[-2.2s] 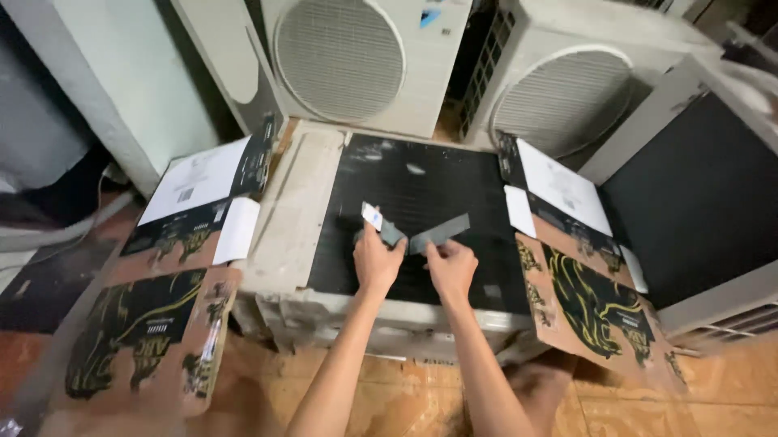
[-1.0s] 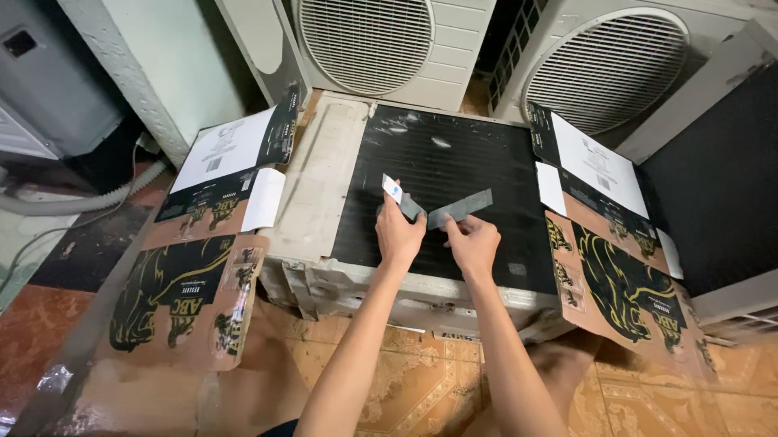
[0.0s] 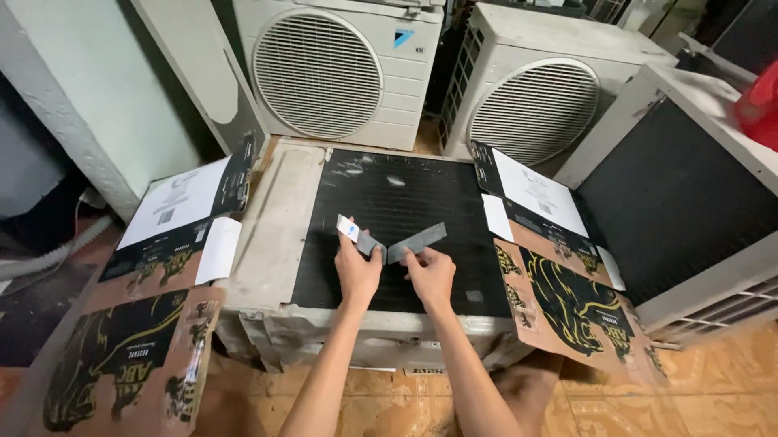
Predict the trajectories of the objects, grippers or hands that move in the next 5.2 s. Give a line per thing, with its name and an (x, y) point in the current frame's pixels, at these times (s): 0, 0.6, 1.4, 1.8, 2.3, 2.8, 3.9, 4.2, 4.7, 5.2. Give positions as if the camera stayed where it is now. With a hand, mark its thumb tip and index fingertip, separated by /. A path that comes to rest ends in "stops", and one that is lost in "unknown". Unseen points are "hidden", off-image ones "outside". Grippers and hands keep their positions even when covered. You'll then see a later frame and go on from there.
metal strip with white label: (361, 239) (369, 228) (380, 236) (380, 234) (377, 228) (388, 231) (371, 230) (351, 245) (349, 296) (352, 301)
plain gray metal strip: (417, 243) (430, 234) (411, 240) (411, 245) (397, 247) (393, 249) (444, 233) (445, 258) (456, 317) (452, 320)
left hand: (378, 249)/(351, 221) (381, 237)/(360, 222) (383, 239)/(381, 234) (377, 236)/(382, 237) (385, 251)/(380, 218) (397, 250)/(391, 227) (381, 233)/(367, 223) (357, 228)/(375, 236) (371, 285)/(364, 289) (382, 307)/(366, 299)
right hand: (406, 254)/(405, 261) (419, 242)/(421, 248) (415, 257)/(410, 251) (422, 256)/(415, 261) (406, 248)/(401, 258) (404, 244)/(401, 258) (433, 246)/(435, 234) (436, 262)/(415, 250) (439, 315)/(441, 303) (441, 323)/(437, 310)

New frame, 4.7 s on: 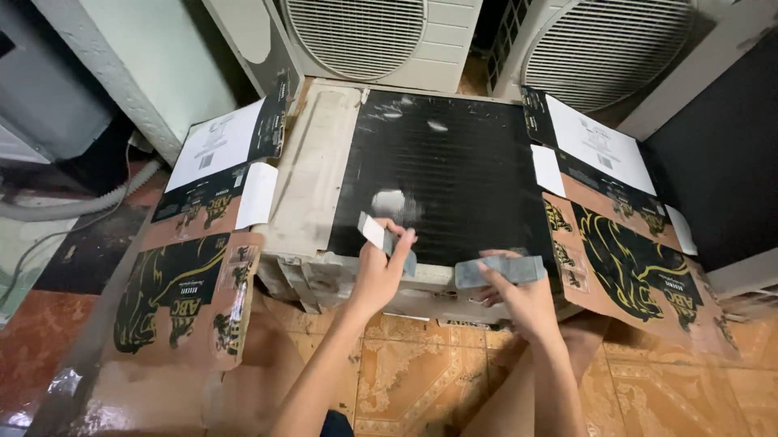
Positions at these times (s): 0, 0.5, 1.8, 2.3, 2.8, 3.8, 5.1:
metal strip with white label: (388, 243) (391, 248) hidden hidden (378, 353) (393, 197) (394, 213)
plain gray metal strip: (500, 271) (495, 273) (438, 369) (449, 370) (462, 372) (464, 208) (459, 220)
left hand: (411, 233)/(404, 237) (422, 256)/(405, 246) unknown
right hand: (481, 268)/(484, 255) (483, 276)/(479, 262) (560, 339)/(553, 341) unknown

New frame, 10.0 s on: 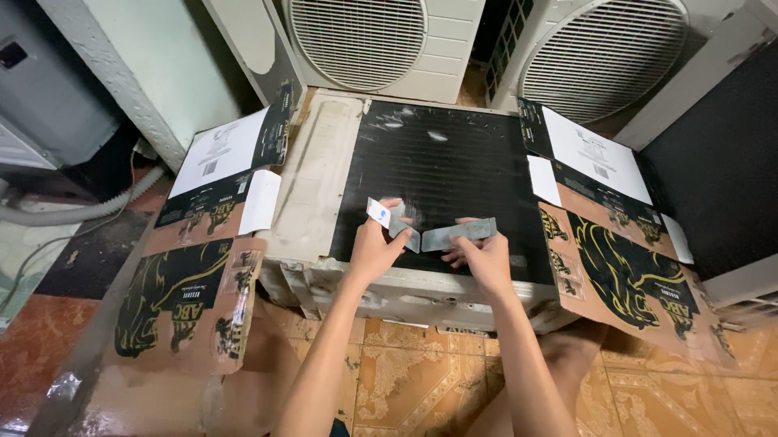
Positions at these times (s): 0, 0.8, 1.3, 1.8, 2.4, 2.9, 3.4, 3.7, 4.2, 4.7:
left hand: (407, 232)/(399, 205) (409, 231)/(400, 204) (410, 233)/(401, 204) (420, 247)/(401, 195) (419, 247)/(399, 196) (417, 255)/(396, 194) (417, 253)/(394, 192) (416, 251)/(396, 189) (420, 249)/(399, 188) (432, 248)/(405, 199)

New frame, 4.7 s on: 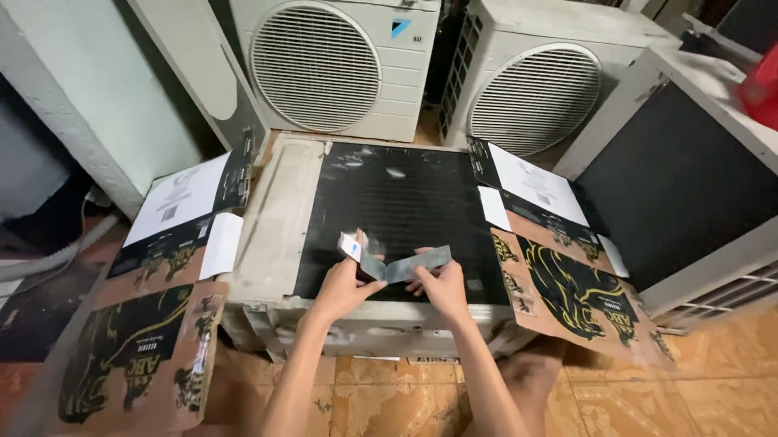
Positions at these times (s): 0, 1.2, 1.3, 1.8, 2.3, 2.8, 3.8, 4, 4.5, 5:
metal strip with white label: (363, 259) (360, 259) (361, 259) (363, 256) (366, 256) (375, 257) stops
left hand: (388, 282)/(360, 236) (381, 283)/(365, 231) (379, 282)/(365, 230) (376, 282)/(363, 232) (383, 285)/(365, 237) (380, 288)/(371, 245) (380, 289)/(375, 257) (382, 288)/(375, 253) (384, 283)/(376, 251) (385, 288)/(377, 265)
right hand: (416, 270)/(416, 252) (405, 266)/(404, 271) (407, 268)/(406, 262) (412, 272)/(412, 250) (409, 272)/(409, 251) (406, 268)/(402, 273) (410, 268)/(412, 255) (418, 269)/(420, 256) (424, 270)/(423, 252) (411, 267)/(411, 256)

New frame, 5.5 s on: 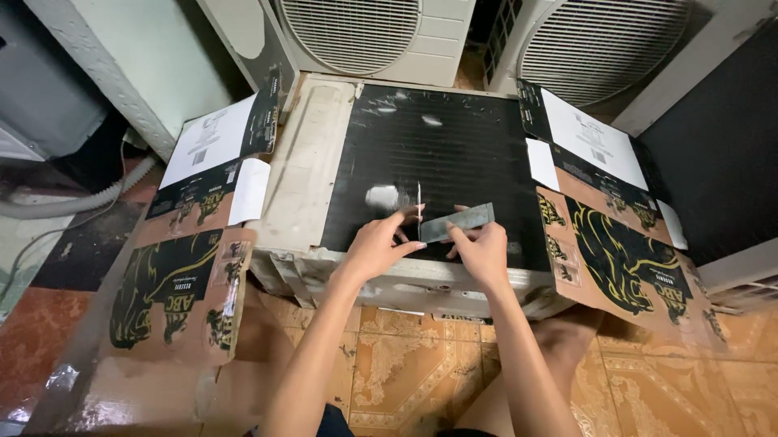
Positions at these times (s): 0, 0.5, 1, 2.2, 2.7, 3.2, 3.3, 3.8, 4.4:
metal strip with white label: (419, 211) (419, 208) (421, 207) (414, 211) (413, 212) (412, 209) (413, 207) (396, 209) (386, 220)
right hand: (444, 222)/(441, 248) (443, 226)/(443, 252) (436, 227)/(436, 243) (448, 224)/(445, 239) (449, 223)/(446, 220) (450, 226)/(452, 211) (448, 223)/(446, 234) (454, 225)/(458, 207) (460, 221)/(464, 205)

